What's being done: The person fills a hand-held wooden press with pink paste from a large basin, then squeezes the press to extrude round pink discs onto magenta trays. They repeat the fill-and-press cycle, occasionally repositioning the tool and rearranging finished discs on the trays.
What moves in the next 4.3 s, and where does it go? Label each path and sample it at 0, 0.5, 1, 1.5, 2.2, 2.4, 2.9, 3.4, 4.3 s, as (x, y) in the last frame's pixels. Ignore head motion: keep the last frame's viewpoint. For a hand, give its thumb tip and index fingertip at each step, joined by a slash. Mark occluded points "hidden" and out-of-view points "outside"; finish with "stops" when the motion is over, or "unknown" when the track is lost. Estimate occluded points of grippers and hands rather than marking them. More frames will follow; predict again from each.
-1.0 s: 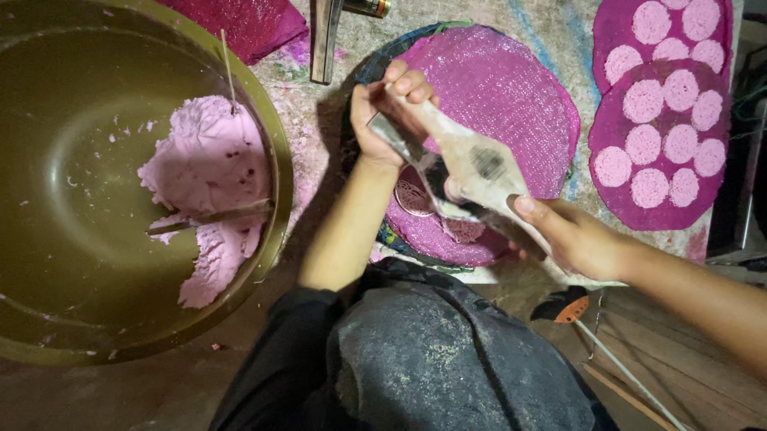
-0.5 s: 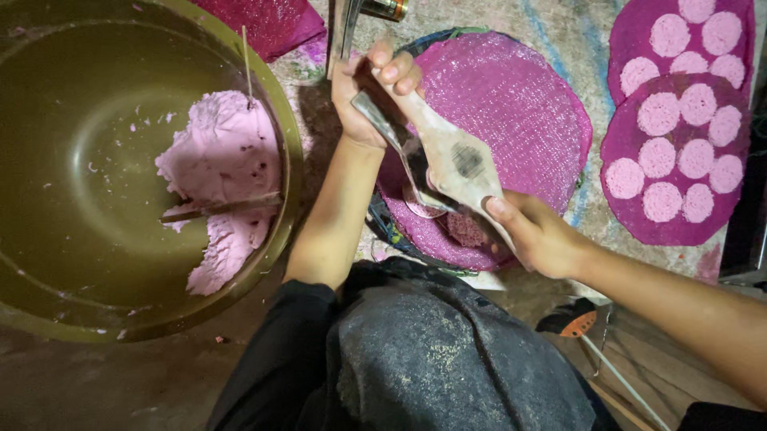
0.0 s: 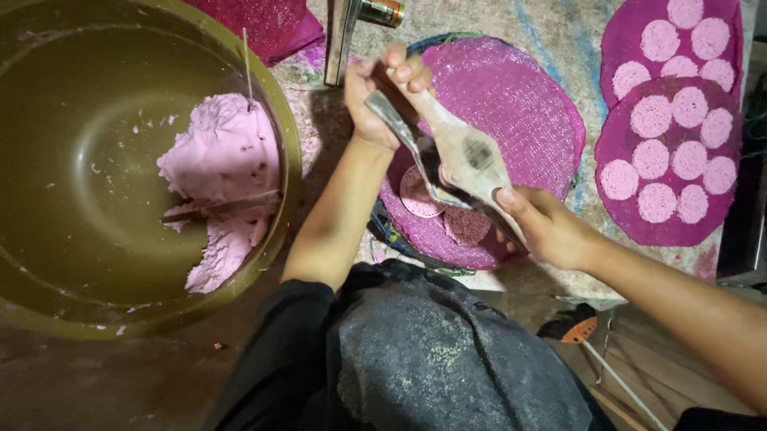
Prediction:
wooden hand press with brass cylinder: (457, 165) (496, 169) (616, 186) (602, 187) (472, 165) (450, 135) (451, 133) (427, 138) (467, 121)
thin white ring mold: (422, 192) (422, 192) (426, 146) (416, 164) stops
left hand: (370, 57)/(389, 66) (417, 151)/(421, 106) (424, 177)/(402, 99) (394, 176)/(394, 153) (349, 51)/(413, 63) (325, 38)/(363, 66) (348, 53)/(371, 78) (327, 46)/(356, 75) (396, 106)/(391, 83)
right hand: (503, 192)/(502, 229) (553, 242)/(513, 193) (629, 275)/(575, 205) (615, 267)/(564, 211) (524, 185)/(499, 221) (500, 155)/(497, 182) (483, 156)/(495, 153) (464, 159)/(469, 171) (517, 181)/(493, 160)

